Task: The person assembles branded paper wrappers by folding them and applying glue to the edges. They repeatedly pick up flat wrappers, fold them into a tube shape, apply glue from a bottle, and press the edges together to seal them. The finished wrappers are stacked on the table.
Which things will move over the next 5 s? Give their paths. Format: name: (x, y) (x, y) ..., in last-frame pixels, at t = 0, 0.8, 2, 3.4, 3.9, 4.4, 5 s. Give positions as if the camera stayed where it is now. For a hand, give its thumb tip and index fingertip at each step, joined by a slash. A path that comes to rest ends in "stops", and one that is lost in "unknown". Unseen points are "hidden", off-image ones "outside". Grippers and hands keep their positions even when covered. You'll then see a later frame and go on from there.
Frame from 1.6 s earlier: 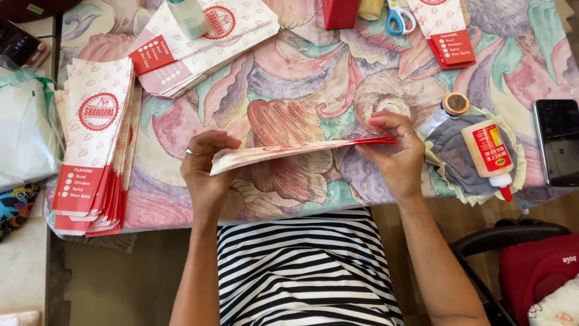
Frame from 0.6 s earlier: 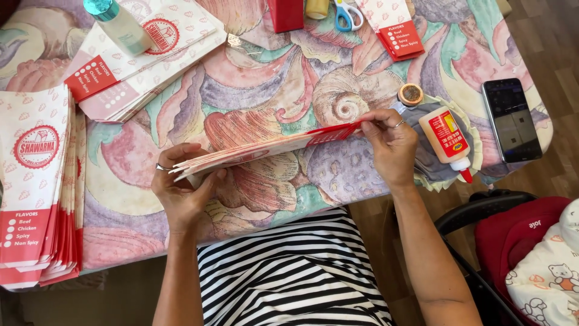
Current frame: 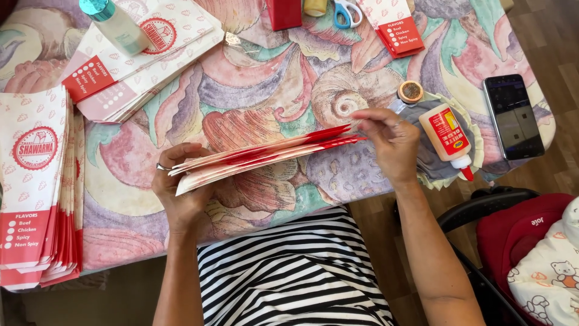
right hand: (359, 119)/(354, 115) (357, 148)/(364, 131) (359, 139)/(355, 124) (346, 163)/(360, 141) (356, 145)/(363, 125) (340, 162)/(345, 144) (367, 154)/(366, 143)

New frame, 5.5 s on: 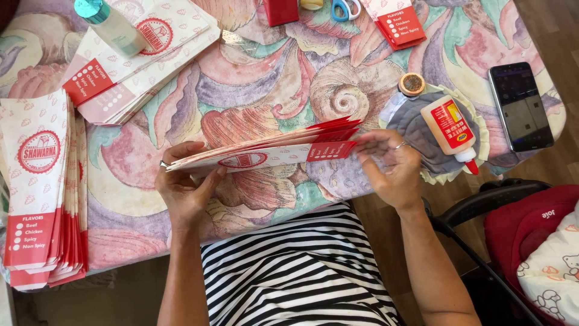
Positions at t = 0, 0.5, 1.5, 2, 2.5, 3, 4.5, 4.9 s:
bunch of folded red-and-white shawarma wrappers: (264, 151) (267, 150) (265, 152) (265, 152) (264, 151) (263, 152) (257, 170) (283, 285)
left hand: (228, 167)/(199, 147) (226, 167)/(197, 147) (228, 167)/(200, 147) (229, 167)/(201, 147) (230, 167)/(202, 147) (227, 166)/(202, 149) (218, 180)/(191, 163) outside/(200, 269)
right hand: (358, 155)/(362, 136) (337, 159)/(353, 134) (360, 126)/(361, 121) (354, 128)/(354, 123) (363, 109)/(357, 109) (333, 167)/(337, 114) (339, 167)/(347, 163) (381, 270)/(409, 221)

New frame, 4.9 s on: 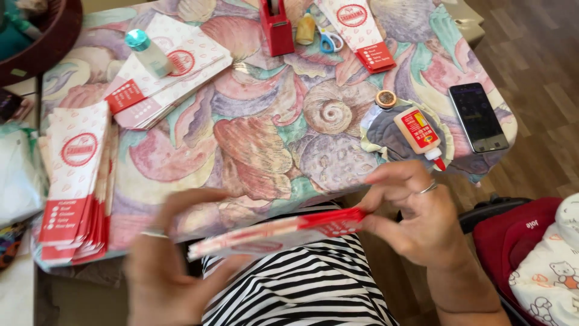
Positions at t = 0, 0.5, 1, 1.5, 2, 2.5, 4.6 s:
bunch of folded red-and-white shawarma wrappers: (279, 234) (189, 287) outside (101, 277) (248, 191) (240, 159) (316, 22)
left hand: (246, 252)/(220, 197) (327, 270)/(317, 266) (232, 234)/(240, 228) (218, 212)/(226, 221) (261, 215)/(258, 210) (228, 190)/(200, 166) (113, 129)/(88, 116)
right hand: (355, 222)/(372, 179) (322, 261)/(324, 240) (332, 190)/(323, 178) (319, 177)/(320, 180) (321, 160)/(327, 147) (306, 175)/(317, 131) (342, 57)/(339, 53)

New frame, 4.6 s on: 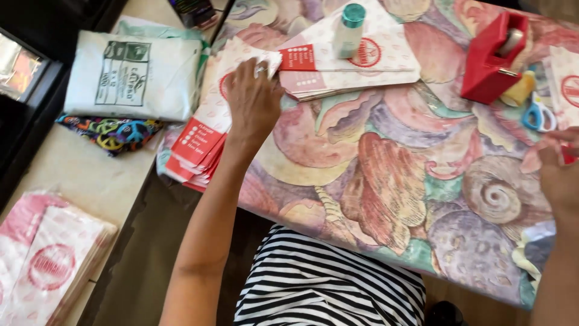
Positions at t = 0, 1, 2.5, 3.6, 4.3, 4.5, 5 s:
bunch of folded red-and-white shawarma wrappers: (568, 100) outside stops
bunch of flat red-and-white shawarma wrappers: (222, 104) (311, 145) stops
red-and-white shawarma wrapper: hidden (384, 155) (423, 175) (420, 176) (447, 188) (486, 204) (522, 210)
red-and-white shawarma wrapper: hidden (346, 144) (346, 144) (346, 144) (347, 144) (375, 160) (420, 170)
left hand: (277, 86)/(266, 63) (371, 213)/(368, 191) (391, 248)/(388, 246) (386, 242)/(382, 241) (374, 222)/(364, 188) (412, 252)/(401, 209) (423, 260)/(430, 233)
right hand: (548, 144)/(548, 137) (373, 179)/(387, 158) (400, 249)/(401, 249) (398, 245)/(402, 249) (403, 251)/(408, 229) (443, 268)/(445, 246) (426, 255)/(430, 241)

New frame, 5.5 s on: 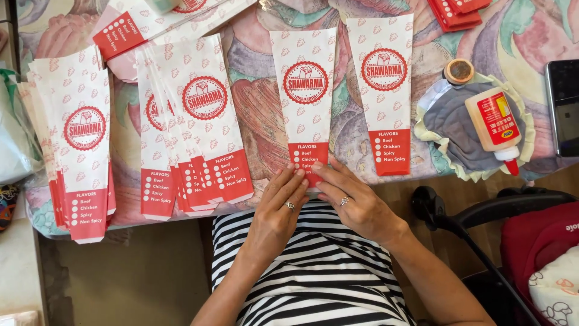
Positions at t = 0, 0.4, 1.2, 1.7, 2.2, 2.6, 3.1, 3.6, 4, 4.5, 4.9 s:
red-and-white shawarma wrapper: (307, 105) (305, 108) (306, 108) (344, 98) (349, 100) stops
red-and-white shawarma wrapper: (212, 120) (212, 120) (212, 120) (212, 120) (212, 120) (220, 117) (268, 110) (269, 109) (269, 110) (284, 106) (308, 105)
left hand: (307, 195)/(308, 182) (309, 192)/(309, 187) (299, 184)/(309, 165) (339, 176)/(354, 156) (343, 177)/(359, 155) (249, 167)/(237, 140) (284, 160)/(284, 136) (315, 170)/(295, 140) (254, 177)/(255, 162) (293, 197)/(291, 182) (308, 192)/(309, 182)
right hand: (317, 192)/(316, 183) (319, 190)/(319, 189) (328, 183)/(318, 174) (390, 171)/(391, 150) (396, 171)/(399, 152) (358, 177)/(355, 159) (357, 178)/(354, 158) (356, 179)/(354, 158) (332, 185)/(327, 171) (295, 196)/(290, 177) (317, 192)/(313, 179)

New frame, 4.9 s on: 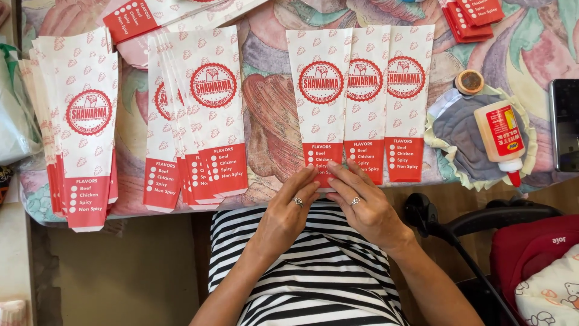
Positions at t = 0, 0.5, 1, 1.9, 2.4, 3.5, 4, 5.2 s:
red-and-white shawarma wrapper: (217, 108) (217, 108) (217, 108) (217, 108) (218, 120) (275, 119) stops
red-and-white shawarma wrapper: hidden hidden hidden hidden hidden (206, 120) (206, 120) (238, 123)
left hand: (317, 192)/(319, 182) (319, 190)/(319, 185) (323, 182)/(317, 178) (319, 187)/(334, 168) (284, 187)/(246, 153) (288, 201)/(286, 192) (285, 194)/(283, 194) (274, 205)/(256, 182)
right hand: (327, 192)/(325, 179) (328, 189)/(329, 186) (330, 182)/(334, 183) (362, 183)/(365, 165) (351, 191)/(353, 175) (295, 199)/(292, 190) (292, 194)/(298, 194) (296, 190)/(285, 182)

